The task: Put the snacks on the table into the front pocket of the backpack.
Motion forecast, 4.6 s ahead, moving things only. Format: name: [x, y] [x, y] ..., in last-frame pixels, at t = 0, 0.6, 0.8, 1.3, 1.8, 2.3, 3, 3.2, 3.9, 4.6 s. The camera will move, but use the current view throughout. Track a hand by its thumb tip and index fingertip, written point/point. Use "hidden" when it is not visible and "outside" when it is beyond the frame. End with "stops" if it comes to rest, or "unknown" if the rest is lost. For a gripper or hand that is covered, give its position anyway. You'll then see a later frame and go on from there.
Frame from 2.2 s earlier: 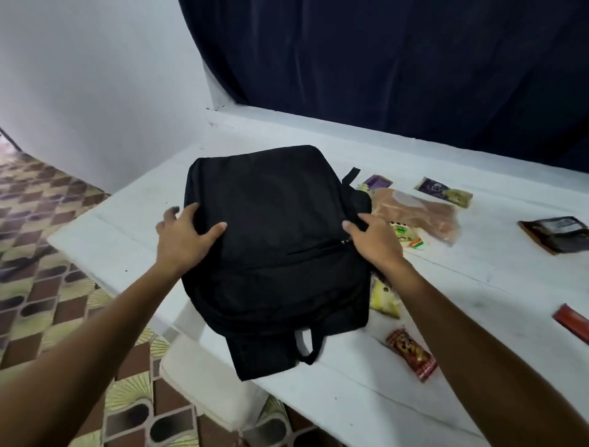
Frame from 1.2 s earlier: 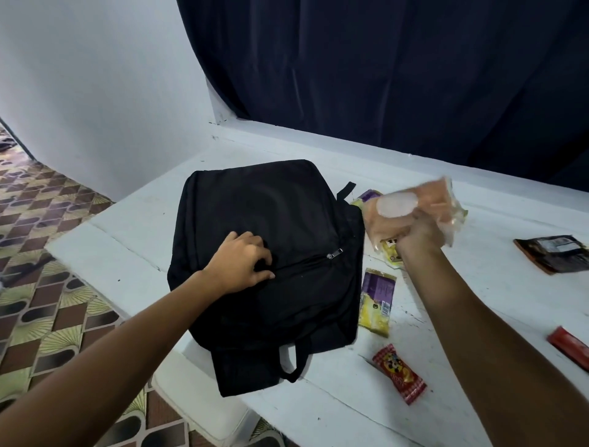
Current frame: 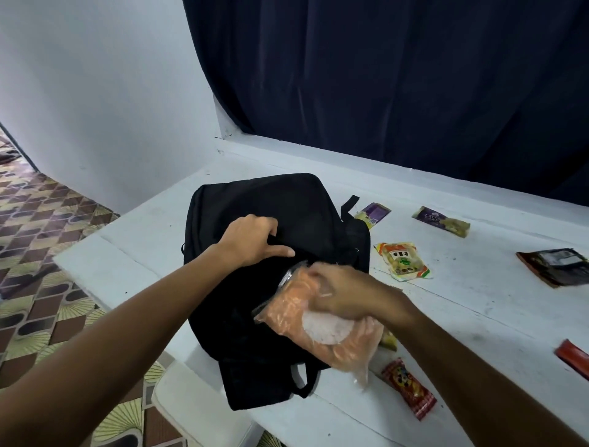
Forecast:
black backpack: [271, 275] [271, 298] [267, 282] [260, 264] [262, 267] [262, 271] [269, 280] [269, 281] [264, 278] [263, 269]
clear bag of orange snacks: [322, 323] [252, 246] [257, 255] [284, 213] hidden hidden [262, 217] stops
yellow and orange snack packet: [402, 261] [402, 261] [402, 261] [402, 261] [402, 261] [402, 261] [392, 251] [390, 240] [255, 217] hidden
left hand: [294, 251]/[269, 237] [293, 167]/[250, 164] [293, 158]/[250, 156] [297, 160]/[257, 163] [295, 157]/[252, 159] [289, 149]/[246, 155] [290, 163]/[251, 171] [289, 163]/[250, 171] [293, 155]/[254, 162] [288, 148]/[249, 156]
right hand: [303, 308]/[301, 270] [246, 237]/[262, 212] [254, 229]/[263, 209] [256, 199]/[255, 193] [251, 217]/[264, 216] [262, 219]/[267, 213] [385, 266]/[391, 250] [396, 240]/[396, 230] [267, 235]/[267, 220] [244, 214]/[246, 212]

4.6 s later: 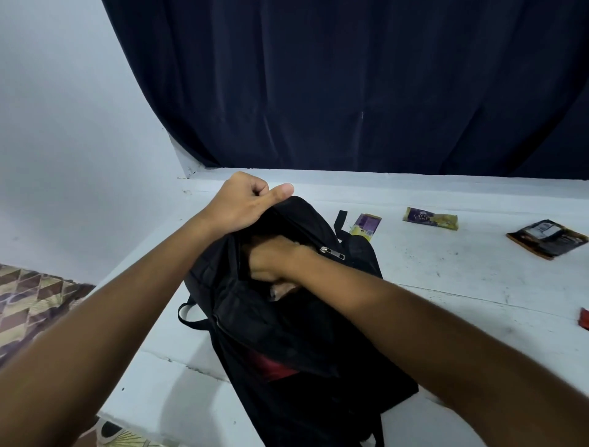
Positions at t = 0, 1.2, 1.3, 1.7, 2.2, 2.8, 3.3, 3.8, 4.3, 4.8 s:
black backpack: [294, 323] [304, 323] [304, 322] [304, 322] [303, 322] [303, 322] [301, 328] [301, 329] [304, 332] [304, 323]
purple and yellow sachet: hidden [403, 269] [389, 244] [273, 233] [264, 273] [271, 276] [278, 278] stops
small red candy packet: [472, 407] [472, 407] [472, 407] [472, 407] [472, 407] [472, 407] [472, 407] [461, 384] [268, 263] [266, 264]
left hand: [290, 184]/[250, 201] [282, 179]/[245, 190] [283, 177]/[244, 188] [284, 176]/[245, 184] [290, 179]/[245, 186] [288, 184]/[249, 194] [294, 188]/[250, 205] [301, 193]/[248, 211] [288, 186]/[253, 203] [288, 178]/[249, 203]
right hand: [249, 261]/[248, 258] [402, 274]/[400, 257] [386, 247]/[384, 225] [292, 234]/[274, 231] [265, 273]/[260, 276] [270, 270]/[251, 269] [459, 394]/[462, 358] [461, 400]/[462, 390] [263, 277]/[273, 243] [261, 265]/[257, 256]

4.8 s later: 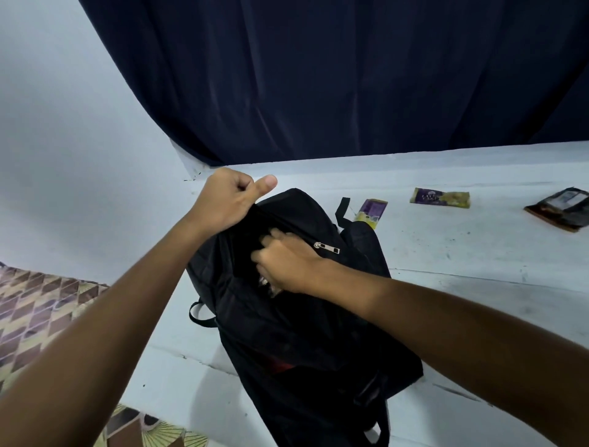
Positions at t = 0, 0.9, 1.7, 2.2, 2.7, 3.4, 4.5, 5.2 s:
black backpack: [302, 318] [312, 293] [309, 304] [295, 305] [303, 309] [308, 318] [398, 291] [393, 282]
purple and yellow sachet: [370, 213] [373, 206] [322, 245] hidden hidden hidden hidden hidden
purple and yellow sachet: [440, 197] [440, 197] [440, 197] [440, 197] [440, 197] [440, 197] [440, 197] [451, 190]
left hand: [275, 174]/[238, 203] [276, 171]/[234, 199] [273, 175]/[236, 205] [274, 171]/[234, 196] [277, 189]/[245, 222] [224, 277]/[212, 284] [407, 254]/[392, 232] [419, 245]/[365, 246]
right hand: [260, 262]/[256, 254] [363, 231]/[354, 226] [303, 238]/[290, 235] [266, 241]/[262, 234] [289, 258]/[270, 274] [334, 242]/[336, 247] [450, 199]/[446, 196] [456, 192]/[448, 193]

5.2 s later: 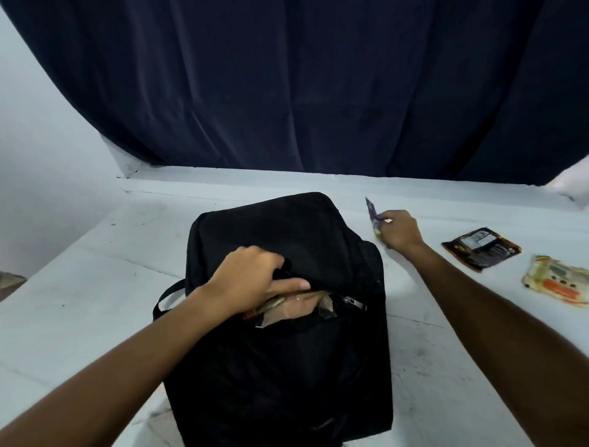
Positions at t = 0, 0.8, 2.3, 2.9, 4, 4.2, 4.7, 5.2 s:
black backpack: [283, 321] [266, 331] [270, 347] [269, 345] [289, 319] [289, 320] [291, 322] [285, 319]
purple and yellow sachet: [375, 219] [237, 262] hidden hidden hidden hidden hidden hidden
long red snack packet: hidden [529, 373] hidden [252, 294] [260, 255] [260, 255] [260, 255] hidden
dark brown snack packet: [481, 249] [481, 249] [481, 249] [481, 249] [492, 241] [479, 244] [384, 220] [288, 264]
left hand: [311, 284]/[265, 277] [294, 201]/[246, 206] [300, 200]/[263, 218] [283, 221]/[266, 223] [299, 206]/[257, 211] [298, 210]/[257, 213] [300, 212]/[259, 215] [297, 190]/[259, 208]
right hand: [377, 223]/[371, 223] [273, 281]/[273, 265] [499, 352]/[503, 341] [275, 289]/[272, 282] [448, 251]/[455, 246] [438, 257]/[455, 244] [391, 219]/[380, 215] [303, 253]/[281, 252]

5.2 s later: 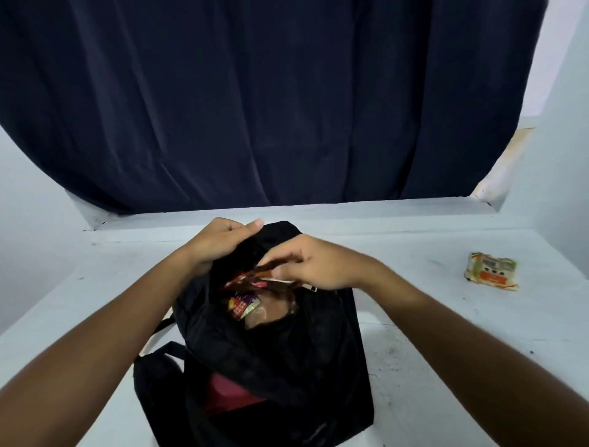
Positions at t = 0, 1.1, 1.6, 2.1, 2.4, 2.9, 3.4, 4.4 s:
black backpack: [267, 336] [260, 344] [266, 348] [263, 357] [268, 356] [370, 339] [415, 347] [405, 345]
dark brown snack packet: [262, 279] [231, 282] [391, 303] stops
yellow and orange snack packet: [492, 271] [492, 271] [492, 271] [492, 271] [492, 271] [492, 271] [481, 273] [440, 280]
left hand: [265, 220]/[233, 239] [266, 218]/[227, 231] [270, 222]/[236, 242] [190, 280]/[168, 289] [203, 303]/[194, 303] [312, 279]/[302, 275] [426, 282]/[403, 252] [427, 220]/[374, 243]
right hand: [275, 271]/[256, 273] [258, 312]/[254, 301] [349, 249]/[341, 250] [306, 258]/[312, 279] [319, 274]/[322, 281] [426, 276]/[430, 287] [470, 260]/[478, 255] [452, 278]/[435, 274]

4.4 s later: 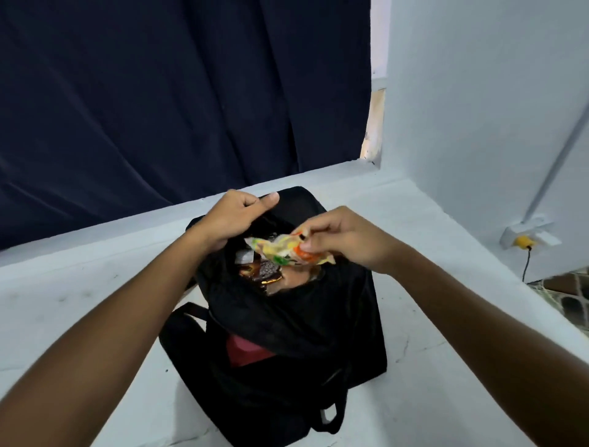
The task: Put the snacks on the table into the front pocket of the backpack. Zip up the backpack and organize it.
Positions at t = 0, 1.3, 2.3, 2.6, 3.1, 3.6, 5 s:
black backpack: [285, 313] [265, 309] [282, 307] stops
yellow and orange snack packet: [288, 249] [250, 243] stops
left hand: [282, 193]/[249, 225] [264, 188]/[231, 209] [277, 324]/[262, 267] [273, 306]/[248, 281] [279, 301]/[247, 281] [340, 285]/[326, 266] [312, 285]/[307, 299]
right hand: [298, 245]/[291, 244] [294, 216]/[276, 219] [314, 285]/[322, 268] [326, 268]/[329, 262] [322, 283]/[332, 261] [342, 265]/[346, 272] [335, 276]/[332, 273]

